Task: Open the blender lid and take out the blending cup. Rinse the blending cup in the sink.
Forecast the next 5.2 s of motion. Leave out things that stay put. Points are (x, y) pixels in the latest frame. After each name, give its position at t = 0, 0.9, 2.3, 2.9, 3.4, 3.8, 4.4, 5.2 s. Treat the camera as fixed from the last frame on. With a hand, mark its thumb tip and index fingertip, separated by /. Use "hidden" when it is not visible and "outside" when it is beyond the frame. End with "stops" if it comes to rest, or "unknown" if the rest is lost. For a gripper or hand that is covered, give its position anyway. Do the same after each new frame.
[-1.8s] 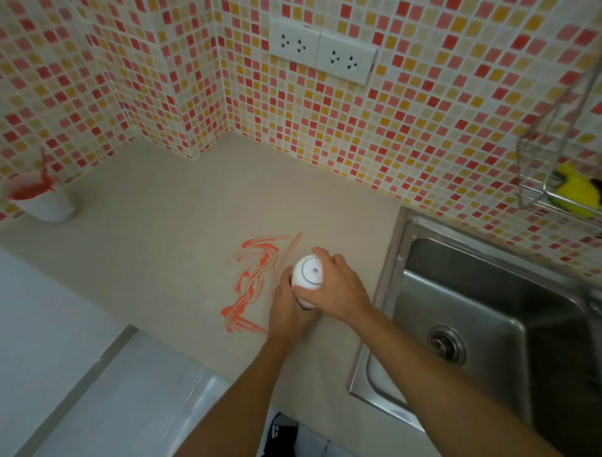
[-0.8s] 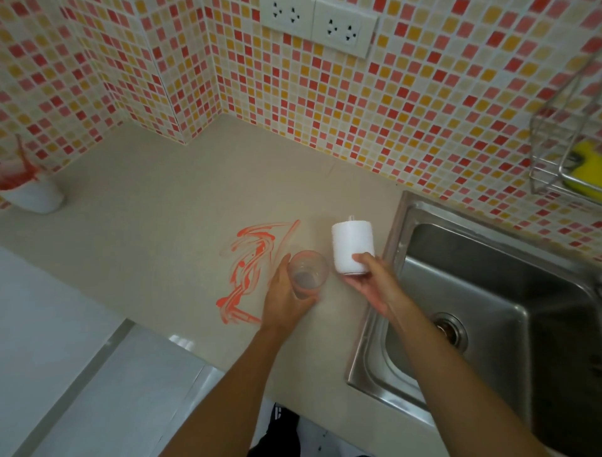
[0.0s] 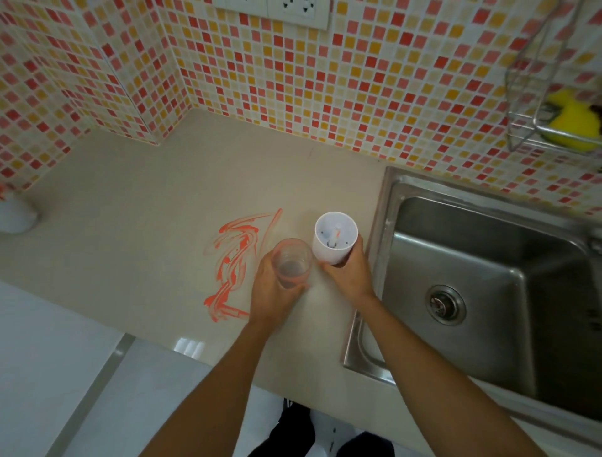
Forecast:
clear blending cup: (292, 262) (465, 335) (472, 324) (478, 299) outside outside outside outside
left hand: (310, 284)/(282, 251) (466, 364)/(456, 316) (480, 350)/(464, 299) (495, 328)/(467, 277) outside outside outside outside
right hand: (317, 263)/(346, 230) (509, 384)/(510, 374) (515, 387)/(515, 377) (520, 393)/(517, 398) outside outside/(601, 252) (588, 280)/(581, 248) outside

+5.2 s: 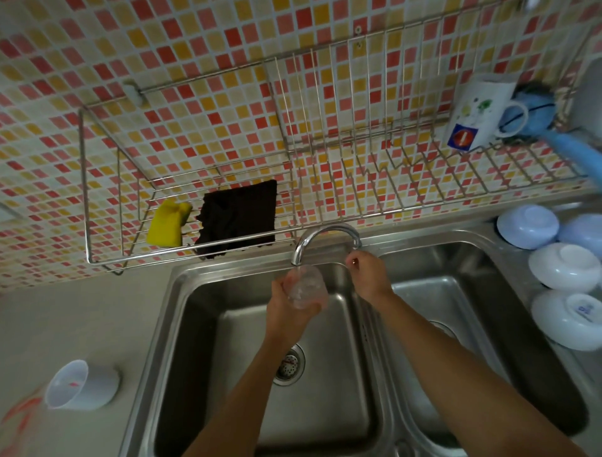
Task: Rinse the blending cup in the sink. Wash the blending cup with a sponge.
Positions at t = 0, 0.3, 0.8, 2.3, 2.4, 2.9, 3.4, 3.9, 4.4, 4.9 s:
clear blending cup: (306, 288) (305, 289) (308, 287) (229, 427) (228, 429) (192, 399) (164, 322) (152, 315) (158, 310) (157, 319)
yellow sponge: (167, 223) (167, 223) (167, 223) (167, 223) (167, 223) (167, 223) (165, 224) (146, 209) (178, 308) (174, 323)
left hand: (323, 308)/(295, 280) (323, 309)/(294, 282) (325, 305)/(297, 277) (220, 441)/(230, 399) (211, 434)/(230, 403) (187, 412)/(189, 368) (173, 336)/(146, 303) (165, 332)/(139, 296) (166, 330)/(147, 286) (159, 339)/(147, 294)
right hand: (355, 265)/(347, 265) (365, 265)/(356, 261) (363, 262)/(355, 263) (312, 435)/(315, 433) (313, 435)/(315, 435) (282, 412)/(296, 384) (140, 205)/(151, 206) (129, 209)/(127, 194) (180, 330)/(160, 322) (168, 341)/(153, 336)

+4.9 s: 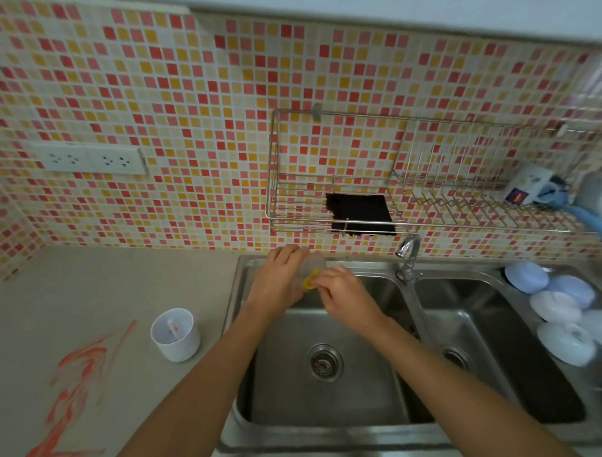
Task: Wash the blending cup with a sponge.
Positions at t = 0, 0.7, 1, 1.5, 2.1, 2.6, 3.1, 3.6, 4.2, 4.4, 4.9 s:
clear blending cup: (309, 270) (290, 262) (292, 270) (300, 274) (299, 269) (304, 273) (310, 277) (301, 275) (296, 260) (301, 267) (297, 270)
yellow sponge: (311, 280) (301, 268) (295, 285) (307, 293) (311, 271) (312, 275) (314, 287) (308, 287) (296, 273) (311, 259) (304, 275)
left hand: (304, 288)/(307, 250) (302, 289)/(285, 239) (293, 293)/(292, 252) (301, 298)/(304, 257) (312, 295)/(303, 252) (309, 296)/(309, 251) (315, 297)/(319, 255) (307, 298)/(308, 255) (301, 284)/(293, 241) (305, 290)/(304, 247) (305, 290)/(306, 249)
right hand: (319, 288)/(306, 282) (309, 281)/(298, 273) (302, 288)/(288, 280) (312, 290)/(300, 283) (324, 283)/(312, 279) (329, 293)/(308, 284) (324, 294)/(310, 289) (316, 293)/(304, 286) (306, 275)/(291, 267) (327, 281)/(309, 273) (316, 285)/(298, 284)

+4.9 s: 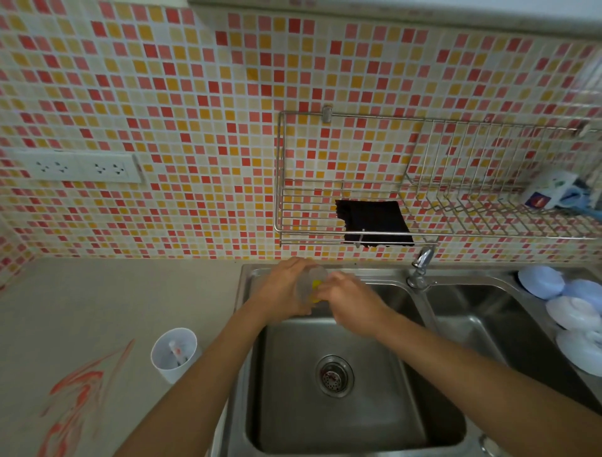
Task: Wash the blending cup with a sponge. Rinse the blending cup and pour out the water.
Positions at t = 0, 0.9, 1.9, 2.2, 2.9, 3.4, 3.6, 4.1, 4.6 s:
clear blending cup: (309, 286) (312, 279) (320, 285) (321, 280) (348, 292) (327, 289) (325, 283) (332, 284) (388, 290)
yellow sponge: (316, 289) (314, 293) (322, 287) (324, 279) (341, 292) (348, 209) (321, 211) (324, 220) (327, 222)
left hand: (318, 308)/(318, 263) (329, 306)/(313, 250) (324, 307)/(330, 264) (326, 306)/(331, 263) (357, 313)/(352, 270) (339, 306)/(320, 268) (339, 303)/(315, 260) (346, 302)/(323, 263) (398, 312)/(383, 271)
right hand: (330, 302)/(311, 301) (322, 297)/(310, 290) (343, 310)/(323, 303) (344, 302)/(326, 292) (365, 312)/(348, 303) (366, 190)/(360, 185) (338, 195)/(332, 201) (340, 208)/(330, 205) (423, 283)/(431, 274)

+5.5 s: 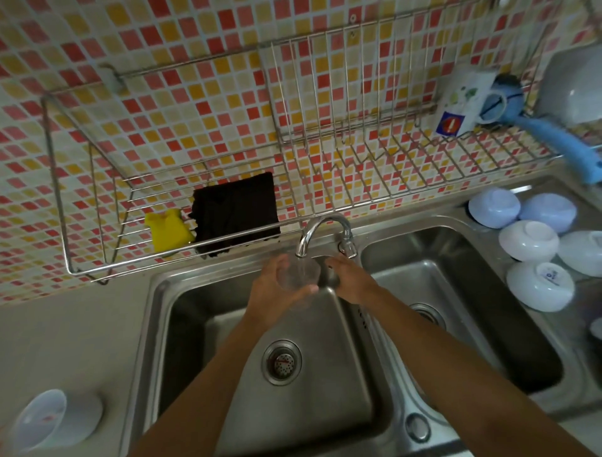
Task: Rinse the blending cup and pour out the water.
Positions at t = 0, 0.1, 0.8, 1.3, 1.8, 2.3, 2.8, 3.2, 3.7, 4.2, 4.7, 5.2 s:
clear blending cup: (298, 274) (302, 276) (308, 291) (303, 295) (310, 294) (305, 291) (274, 362) (274, 380) (268, 406) (240, 394) (236, 396) (231, 405)
left hand: (318, 289)/(292, 255) (320, 290)/(295, 258) (326, 303)/(305, 270) (320, 313)/(304, 274) (326, 310)/(306, 277) (322, 307)/(299, 276) (291, 392)/(265, 353) (287, 409)/(268, 370) (279, 429)/(266, 382) (258, 410)/(273, 383) (246, 433)/(270, 394) (244, 429)/(221, 387)
right hand: (336, 287)/(326, 261) (336, 285)/(325, 263) (339, 275)/(327, 261) (332, 268)/(328, 260) (354, 250)/(349, 252) (363, 252)/(357, 247) (330, 422)/(325, 406) (315, 414)/(319, 414) (317, 422)/(325, 426) (319, 423)/(322, 416) (317, 420)/(319, 408) (315, 418)/(315, 407)

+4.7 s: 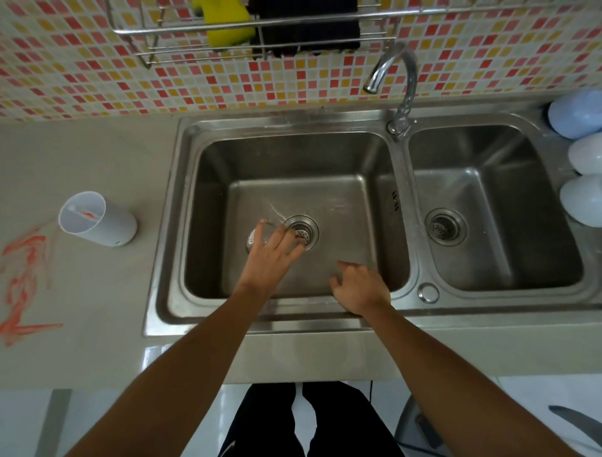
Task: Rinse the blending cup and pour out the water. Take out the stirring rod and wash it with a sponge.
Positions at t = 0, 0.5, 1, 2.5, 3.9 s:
clear blending cup: (262, 241) (256, 245) (156, 252) (67, 280) (67, 280)
yellow sponge: (226, 21) (226, 21) (226, 21) (226, 21) outside
white stirring rod: (84, 213) (84, 213) (84, 213) hidden (70, 167)
left hand: (270, 268)/(296, 242) (272, 260)/(255, 222) (184, 261)/(134, 230) (64, 203)/(80, 198) (50, 152)/(53, 144)
right hand: (336, 272)/(337, 266) (335, 269)/(334, 263) (308, 252)/(312, 276) (75, 244)/(90, 190) outside

